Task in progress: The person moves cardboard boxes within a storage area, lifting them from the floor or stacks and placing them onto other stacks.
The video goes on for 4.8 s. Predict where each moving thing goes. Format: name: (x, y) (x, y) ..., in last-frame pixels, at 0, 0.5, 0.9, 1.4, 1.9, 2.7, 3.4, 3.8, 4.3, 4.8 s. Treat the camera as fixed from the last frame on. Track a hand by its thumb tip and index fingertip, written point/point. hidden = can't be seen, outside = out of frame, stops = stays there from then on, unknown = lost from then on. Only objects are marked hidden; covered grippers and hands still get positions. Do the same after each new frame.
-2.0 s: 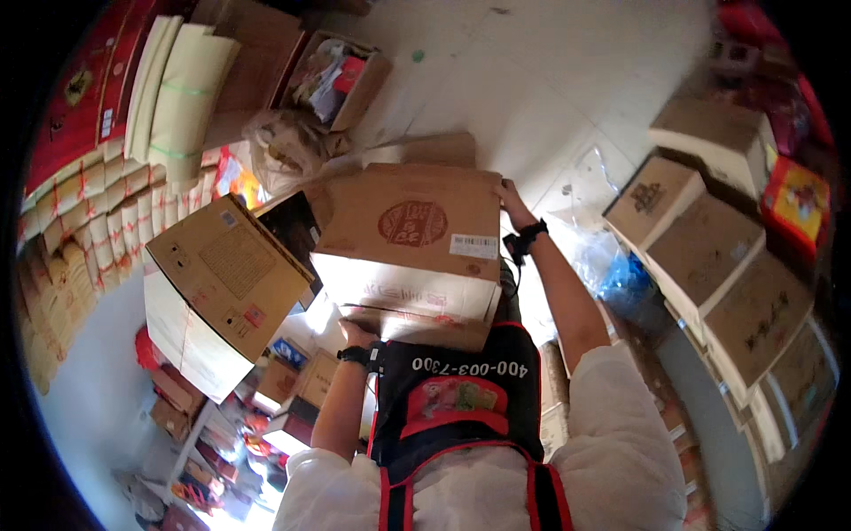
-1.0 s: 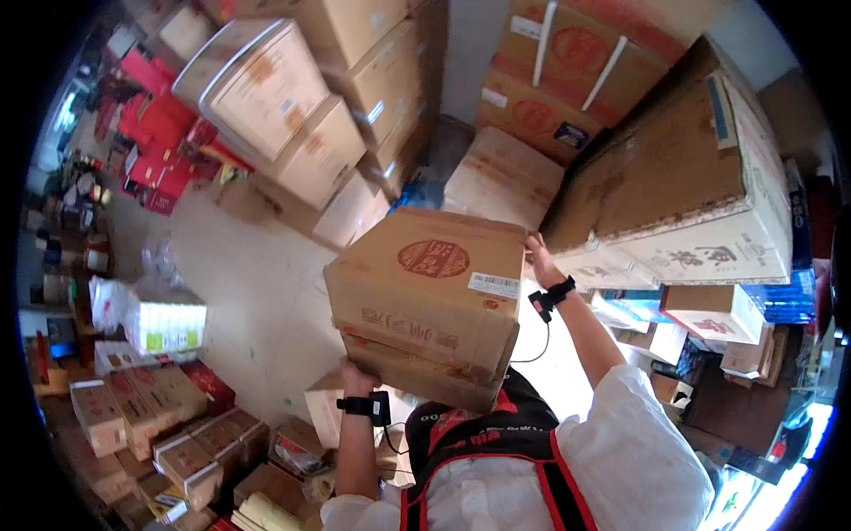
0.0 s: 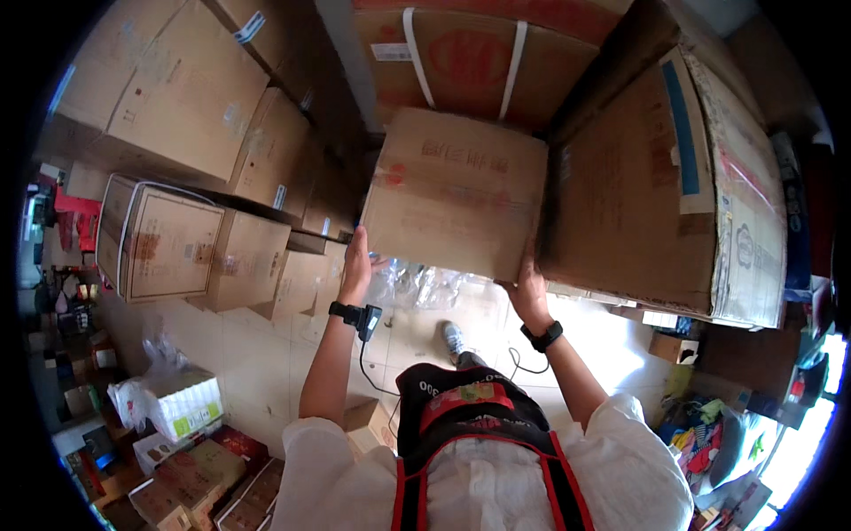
cardboard box with round red logo: (456, 195) (454, 203) (462, 220) (465, 291) stops
cardboard box with round red logo: (370, 425) (370, 425) (370, 425) (370, 425) (370, 425) (400, 432) (396, 436) (422, 408) (421, 429) (393, 462)
left hand: (361, 228)/(367, 228) (362, 219)/(362, 217) (363, 342)/(367, 334) (417, 517)/(418, 516) (431, 491)/(433, 485) (415, 470)/(422, 454) (425, 465)/(424, 451) (459, 453)/(460, 436) (460, 458)/(459, 448) (422, 507)/(421, 494)
right hand: (499, 282)/(532, 237) (500, 268)/(527, 222) (505, 285)/(530, 239) (452, 387)/(465, 363) (349, 470)/(348, 469) (359, 443)/(350, 445) (365, 453)/(354, 450) (373, 435)/(369, 428) (371, 434)/(371, 424) (345, 451)/(345, 427)

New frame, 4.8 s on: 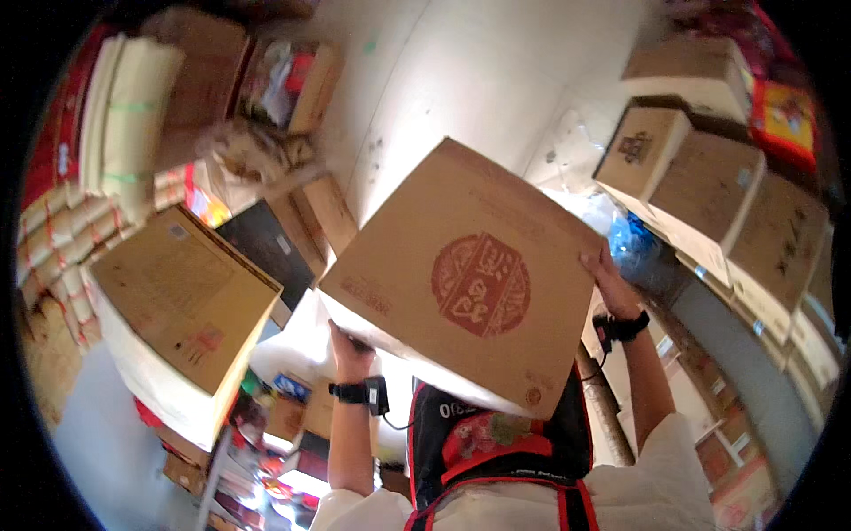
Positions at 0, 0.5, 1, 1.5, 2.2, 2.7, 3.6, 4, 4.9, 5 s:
cardboard box with round red logo: (463, 279) (579, 374) (719, 449) (727, 524) (726, 478) (725, 475) (720, 466) stops
left hand: (328, 313)/(350, 299) (445, 308)/(464, 282) (786, 395)/(768, 386) (765, 468)/(775, 452) (754, 447)/(754, 434) (754, 447)/(754, 437) (753, 433)/(752, 424) (720, 300)/(716, 294) (669, 220)/(649, 200) (664, 208)/(643, 191)
right hand: (582, 256)/(589, 235) (637, 418)/(624, 395) (681, 491)/(679, 468) outside (688, 495)/(673, 498) (690, 494)/(677, 496) (608, 462)/(601, 450) (609, 468)/(604, 458) (510, 441)/(509, 432) (504, 438)/(503, 429)

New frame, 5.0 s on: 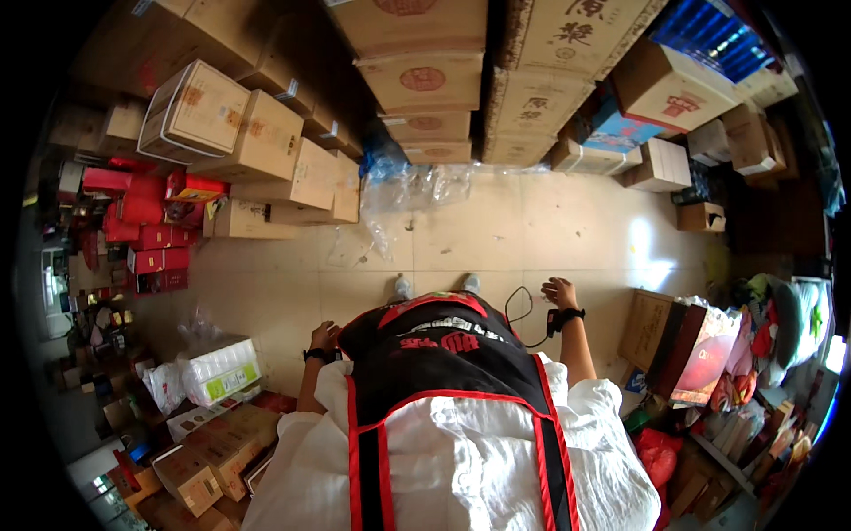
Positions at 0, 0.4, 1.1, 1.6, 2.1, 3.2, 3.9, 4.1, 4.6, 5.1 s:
left hand: (328, 318)/(333, 319) (333, 318)/(338, 318) (338, 367)/(344, 364) (330, 352)/(336, 350) (248, 291)/(252, 290) (198, 165)/(184, 163) (195, 161)/(190, 159) (193, 160)/(188, 158) (192, 160)/(187, 158) (196, 154)/(191, 153)
right hand: (553, 276)/(549, 277) (554, 284)/(551, 284) (500, 275)/(500, 277) (494, 245)/(496, 248) (374, 180)/(378, 185) (285, 235)/(290, 235) (285, 251)/(291, 251) stops

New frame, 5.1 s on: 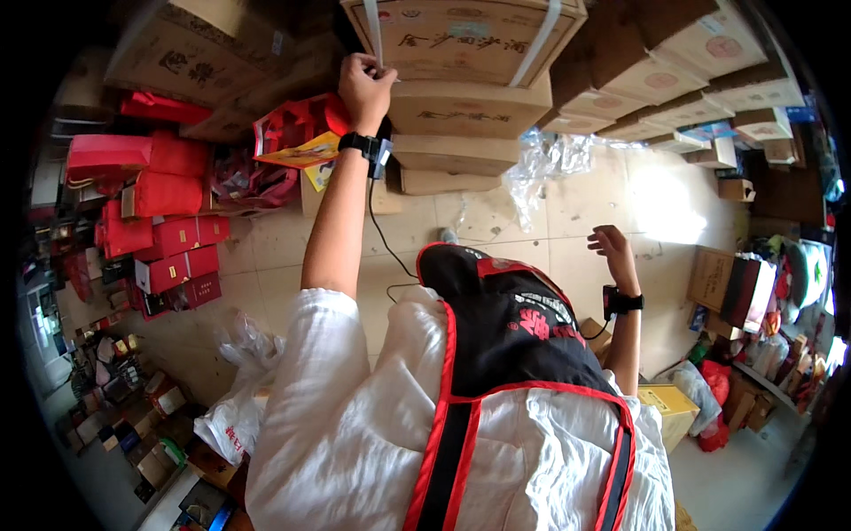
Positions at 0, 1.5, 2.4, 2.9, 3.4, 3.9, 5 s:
cardboard box with white straps: (463, 37) (463, 37) (463, 37) (463, 37) outside outside (708, 146)
left hand: (391, 68)/(376, 64) (395, 280)/(387, 281) (401, 255)/(399, 252) (392, 103)/(387, 87) outside outside (741, 107)/(738, 85)
right hand: (601, 234)/(595, 232) (655, 279)/(648, 276) (652, 264)/(646, 261) (657, 136)/(651, 119) outside outside (766, 202)/(763, 198)

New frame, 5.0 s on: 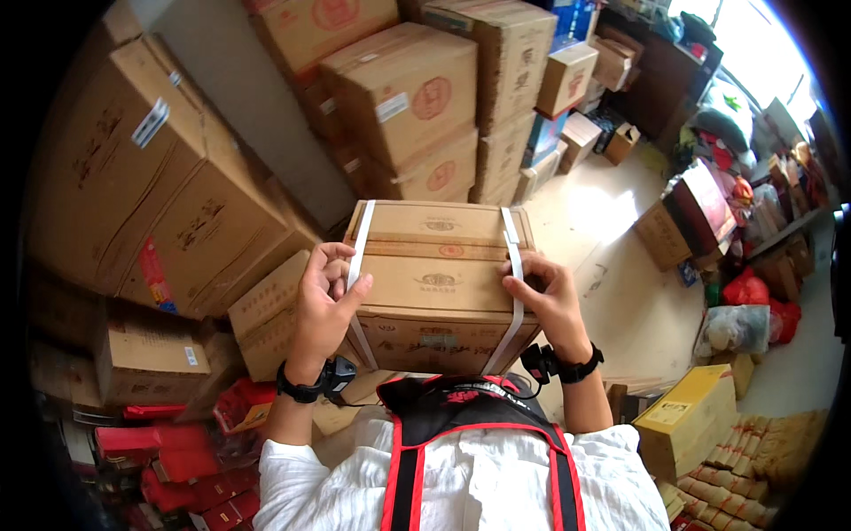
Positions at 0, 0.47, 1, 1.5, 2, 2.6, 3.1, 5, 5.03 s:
cardboard box with white straps: (436, 281) (600, 202) (633, 45) outside outside outside outside outside outside
left hand: (367, 276)/(354, 255) (602, 138)/(594, 109) outside outside outside (536, 60)/(515, 35) (533, 58)/(513, 35) (561, 429)/(552, 443) (557, 429)/(548, 443)
right hand: (508, 282)/(507, 279) (733, 254)/(694, 213) (704, 100)/(709, 82) outside outside outside outside (539, 269)/(533, 271) (533, 272)/(527, 275)

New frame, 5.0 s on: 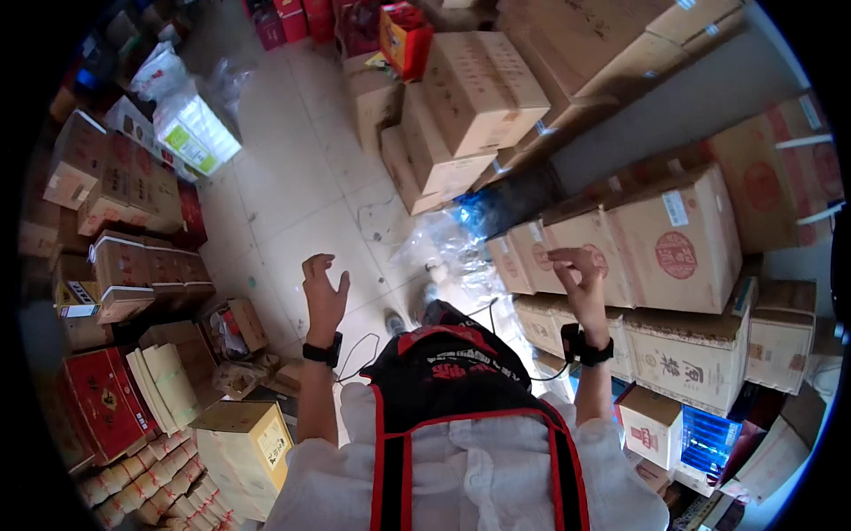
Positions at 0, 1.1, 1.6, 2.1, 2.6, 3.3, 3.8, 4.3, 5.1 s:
cardboard box with red lettering and yellow contents: (484, 90) (491, 75) (491, 51) (495, 60) (498, 63) (499, 71) (493, 75) (482, 77) (465, 103)
left hand: (347, 272)/(335, 255) (335, 71)/(337, 60) (372, 38)/(380, 28) (422, 28)/(430, 17) (444, 21)/(445, 9) (451, 31)/(453, 17) (459, 50)/(484, 28) (447, 44)/(481, 29) (463, 13)/(454, 14)
right hand: (558, 260)/(556, 253) (501, 89)/(527, 92) (475, 71)/(485, 73) (476, 72)/(481, 71) (489, 66)/(495, 66) (542, 93)/(552, 87) (541, 89)/(565, 96) (513, 96)/(547, 105) (508, 159)/(492, 170)

